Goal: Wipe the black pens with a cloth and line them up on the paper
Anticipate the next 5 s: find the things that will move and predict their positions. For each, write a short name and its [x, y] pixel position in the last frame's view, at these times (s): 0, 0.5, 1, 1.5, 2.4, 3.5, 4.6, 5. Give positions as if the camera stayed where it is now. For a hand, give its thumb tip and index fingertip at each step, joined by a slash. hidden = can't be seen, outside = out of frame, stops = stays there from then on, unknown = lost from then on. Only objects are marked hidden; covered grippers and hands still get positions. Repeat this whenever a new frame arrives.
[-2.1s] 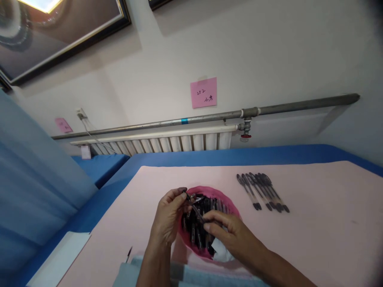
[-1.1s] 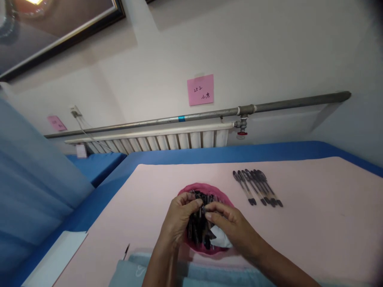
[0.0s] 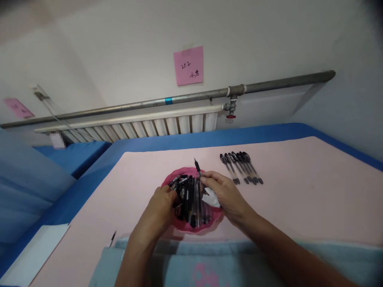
left hand: [173, 205]/[181, 208] [178, 213]/[185, 216] [182, 210]/[186, 216] [181, 210]/[184, 212] [181, 208]/[184, 209] [197, 193]/[192, 190] [200, 187]/[197, 198] [201, 187]/[201, 201]
right hand: [200, 177]/[199, 178] [200, 178]/[199, 179] [200, 178]/[199, 179] [199, 178]/[198, 179] [199, 178]/[198, 179] [206, 172]/[208, 174] stops

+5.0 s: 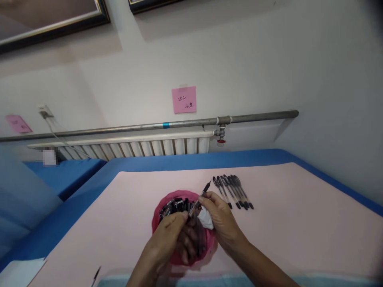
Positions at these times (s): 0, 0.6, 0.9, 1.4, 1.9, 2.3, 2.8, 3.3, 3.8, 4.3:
white wiping cloth: [205, 218] [204, 220] [202, 226] [205, 220] [209, 215] [208, 215] [208, 216] [207, 216] [206, 217] [203, 233]
black pen with clear barrel: [199, 200] [199, 201] [195, 204] [201, 196] [202, 201] [202, 201] [202, 200] [201, 201] [201, 201] [190, 206]
left hand: [193, 212]/[193, 228] [198, 219]/[195, 228] [189, 213]/[190, 221] [156, 204]/[158, 209] [161, 212]/[163, 217] [162, 212]/[170, 211] [170, 218]/[179, 222] [153, 209]/[159, 207] [157, 219]/[163, 213] [165, 208]/[166, 208]
right hand: [199, 195]/[202, 200] [197, 198]/[199, 201] [192, 202]/[194, 205] [198, 197]/[198, 197] [200, 195]/[201, 194] [201, 194]/[201, 194] [200, 195]/[200, 195] [200, 195]/[200, 196] [199, 195]/[199, 196] [191, 206]/[186, 203]

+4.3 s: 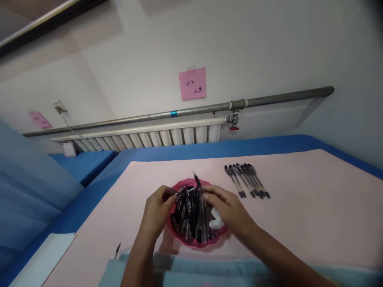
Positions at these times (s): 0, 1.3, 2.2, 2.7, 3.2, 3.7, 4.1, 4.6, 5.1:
white wiping cloth: [216, 220] [210, 237] [206, 231] [202, 230] [202, 229] [200, 229] [200, 228] [208, 211] [207, 211]
black pen with clear barrel: [202, 194] [194, 210] [199, 205] [197, 206] [196, 205] [195, 204] [195, 205] [201, 191] [201, 192]
left hand: [176, 195]/[177, 195] [176, 199]/[177, 196] [182, 185]/[180, 190] [180, 184]/[178, 188] [180, 184]/[178, 187] [180, 185]/[178, 188] [182, 186]/[180, 190] [175, 189]/[176, 191] [183, 207]/[187, 204]
right hand: [203, 193]/[198, 190] [198, 211]/[189, 209] [197, 204]/[194, 209] [195, 209]/[194, 207] [194, 206]/[194, 212] [194, 207]/[192, 208] [194, 208]/[194, 210] [203, 196]/[201, 199] [203, 196]/[201, 198]

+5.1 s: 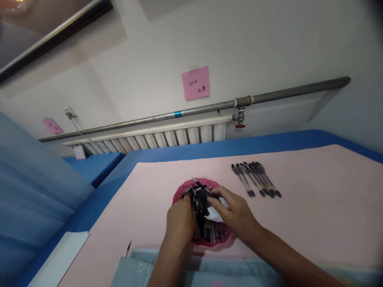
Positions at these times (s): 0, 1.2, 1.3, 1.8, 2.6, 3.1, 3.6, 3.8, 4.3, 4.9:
white wiping cloth: [215, 211] [215, 226] [214, 226] [245, 194] [279, 188] [227, 230] [228, 228] [227, 228] [227, 227] [233, 218]
black pen with clear barrel: [209, 192] [208, 202] [208, 202] [239, 167] [269, 177] stops
black pen cap: hidden [178, 186] [180, 187] [229, 157] hidden hidden hidden hidden hidden hidden
left hand: [191, 207]/[195, 204] [182, 186]/[178, 186] [185, 188]/[181, 188] [194, 190]/[194, 188] [189, 190]/[188, 189] [188, 205]/[191, 206] [198, 210]/[200, 209] [209, 214]/[203, 212] [206, 213]/[205, 213] [199, 205]/[203, 203]
right hand: [211, 196]/[209, 198] [206, 203]/[200, 202] [206, 203]/[200, 204] [244, 174]/[239, 176] [281, 171]/[271, 168] [217, 203]/[210, 203] [218, 201]/[212, 200] [218, 201]/[212, 200] [218, 200]/[212, 201] [225, 192]/[220, 191]

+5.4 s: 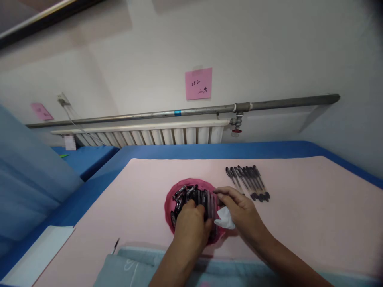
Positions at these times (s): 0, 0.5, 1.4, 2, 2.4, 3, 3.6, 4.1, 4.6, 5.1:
white wiping cloth: [224, 218] [224, 220] [223, 221] [220, 228] [228, 223] [219, 252] [218, 249] [219, 236] [221, 231] [221, 232]
clear pen barrel: hidden hidden hidden [209, 195] [222, 193] [200, 213] [204, 217] [208, 204] stops
thin black ink refill: hidden hidden hidden [204, 193] [187, 188] [173, 183] [188, 189] hidden hidden hidden
left hand: [208, 218]/[205, 216] [209, 220]/[207, 218] [202, 217]/[203, 212] [202, 202]/[204, 203] [192, 193]/[190, 187] [178, 180]/[173, 181] [195, 190]/[190, 190] [174, 185]/[175, 186] [165, 195]/[170, 193] [169, 202]/[174, 196]
right hand: [218, 193]/[214, 192] [216, 195]/[211, 191] [215, 195]/[210, 192] [208, 199]/[205, 203] [216, 191]/[217, 198] [200, 220]/[197, 223] [201, 217]/[197, 222] [205, 204]/[205, 208] [208, 200]/[209, 205] [208, 201]/[209, 206]

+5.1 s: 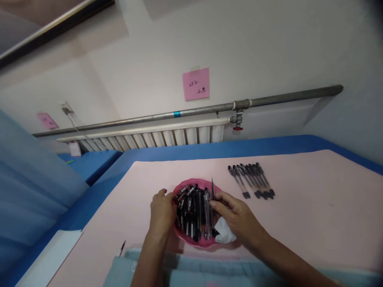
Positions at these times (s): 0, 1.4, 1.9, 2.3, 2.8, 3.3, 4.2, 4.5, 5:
white wiping cloth: [224, 231] [224, 232] [223, 233] [230, 222] [234, 217] stops
clear pen barrel: [213, 203] [212, 204] [212, 203] [216, 199] [221, 192] stops
small black pen end plug: hidden hidden [192, 201] [198, 206] [203, 204] [202, 204] [205, 202] stops
left hand: [172, 203]/[177, 198] [190, 208]/[194, 200] [192, 200]/[192, 196] [199, 202]/[196, 196] [205, 205]/[204, 201] [206, 204]/[202, 201] [209, 202]/[204, 203] [206, 196]/[203, 210] [209, 199]/[202, 210]
right hand: [210, 201]/[212, 206] [209, 203]/[211, 207] [210, 202]/[210, 207] [215, 192]/[215, 195] [222, 188]/[222, 188] [221, 188]/[219, 188] [222, 186]/[225, 190] stops

